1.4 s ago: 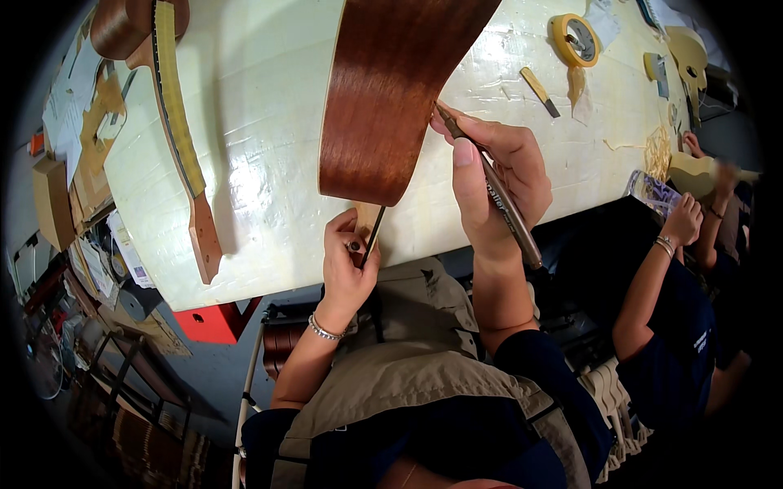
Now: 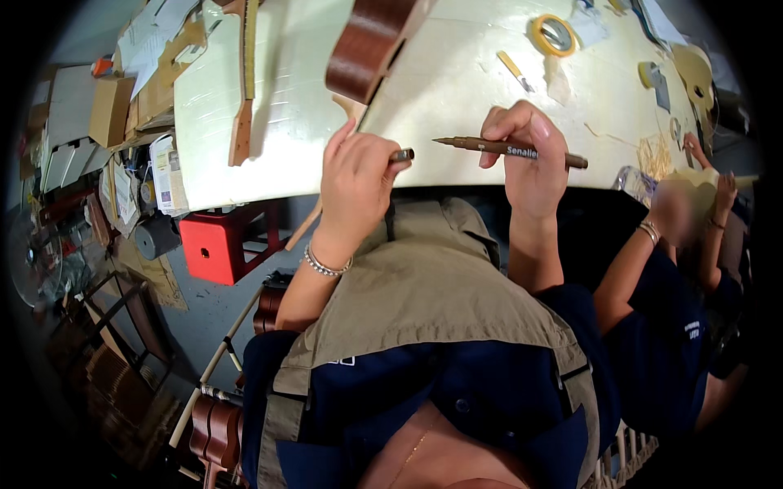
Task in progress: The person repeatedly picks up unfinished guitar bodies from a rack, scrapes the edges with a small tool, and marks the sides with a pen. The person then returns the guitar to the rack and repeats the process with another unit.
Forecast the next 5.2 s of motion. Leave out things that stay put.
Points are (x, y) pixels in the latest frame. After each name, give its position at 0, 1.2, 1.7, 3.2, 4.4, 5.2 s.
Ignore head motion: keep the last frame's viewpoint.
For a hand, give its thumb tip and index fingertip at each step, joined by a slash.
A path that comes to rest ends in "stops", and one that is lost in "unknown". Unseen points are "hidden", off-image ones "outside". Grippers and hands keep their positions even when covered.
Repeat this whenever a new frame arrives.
brown wooden guitar: (371, 51) (372, 36) (334, 170) (325, 178) (329, 152) (380, 37)
brown marker pen: (514, 150) (558, 131) (558, 135) (558, 135) (558, 135) (530, 125)
left hand: (403, 158)/(392, 153) (313, 140)/(344, 126) (273, 230)/(287, 221) (190, 217)/(190, 212) (205, 213)/(222, 203) (336, 135)/(357, 122)
right hand: (537, 120)/(491, 136) (553, 135)/(561, 112) (419, 187)/(412, 74) (405, 173)/(428, 87) (434, 127)/(437, 81) (514, 124)/(525, 115)

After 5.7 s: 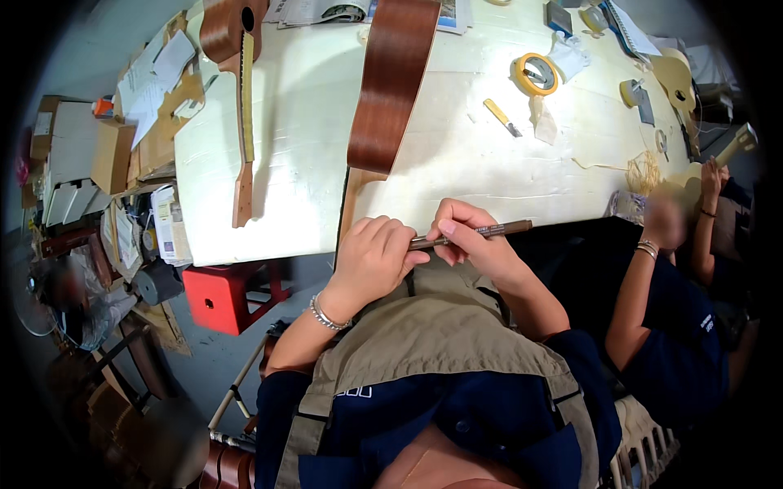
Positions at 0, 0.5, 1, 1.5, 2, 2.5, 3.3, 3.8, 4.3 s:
brown marker pen: (477, 232) (511, 169) (464, 112) (461, 98) (463, 90) (463, 94) (465, 94) (463, 100) (462, 105)
brown pen cap: (418, 243) (319, 193) (333, 209) stops
left hand: (428, 254)/(405, 240) (359, 203)/(326, 172) (356, 206)/(340, 202) stops
right hand: (441, 223)/(437, 236) (492, 153)/(484, 137) (445, 101)/(453, 82) (442, 86)/(448, 69) (443, 77)/(448, 63) stops

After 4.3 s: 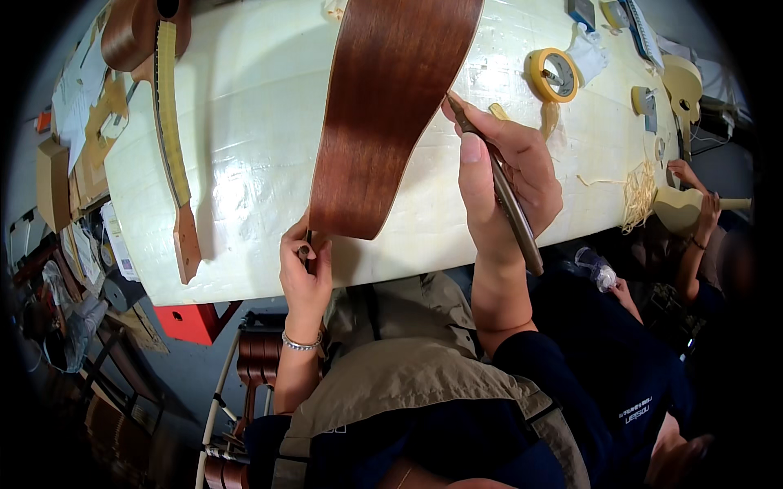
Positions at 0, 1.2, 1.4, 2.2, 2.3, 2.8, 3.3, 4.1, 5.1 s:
brown wooden guitar: (378, 120) (378, 127) (379, 126) (380, 129) (380, 125) (377, 131) (374, 135) (359, 251) (356, 123)
brown marker pen: (499, 181) (484, 192) (479, 200) (477, 200) (476, 198) (469, 205) (474, 236) (480, 441) (574, 190)
brown pen cap: (303, 256) (304, 255) (304, 256) (304, 258) (304, 254) (303, 254) (302, 253) (377, 307) hidden
left hand: (326, 245)/(310, 248) (326, 244)/(310, 248) (325, 244)/(308, 248) (323, 243)/(308, 248) (324, 245)/(308, 248) (323, 243)/(307, 246) (325, 242)/(308, 246) (373, 308)/(371, 300) (261, 241)/(269, 208)
right hand: (460, 138)/(470, 115) (453, 153)/(463, 130) (450, 159)/(460, 136) (449, 158)/(460, 136) (452, 160)/(458, 136) (441, 164)/(451, 143) (450, 197)/(455, 175) (553, 335)/(467, 322) (560, 169)/(584, 144)

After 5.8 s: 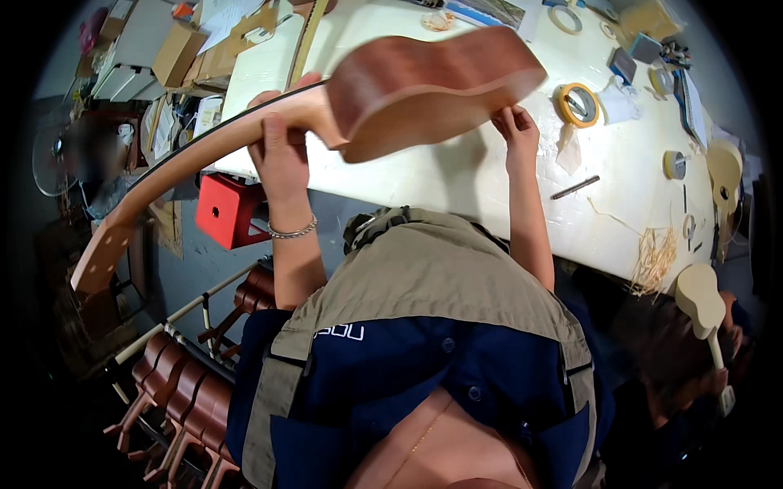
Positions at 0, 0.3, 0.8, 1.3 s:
brown wooden guitar: (410, 98) (379, 108) (387, 101) (405, 114)
left hand: (271, 108)/(280, 86) (247, 126)/(265, 113) (239, 123)/(258, 103) (251, 121)/(263, 90)
right hand: (506, 110)/(504, 105) (552, 135)/(503, 105) (549, 136)/(503, 110) (511, 153)/(511, 125)

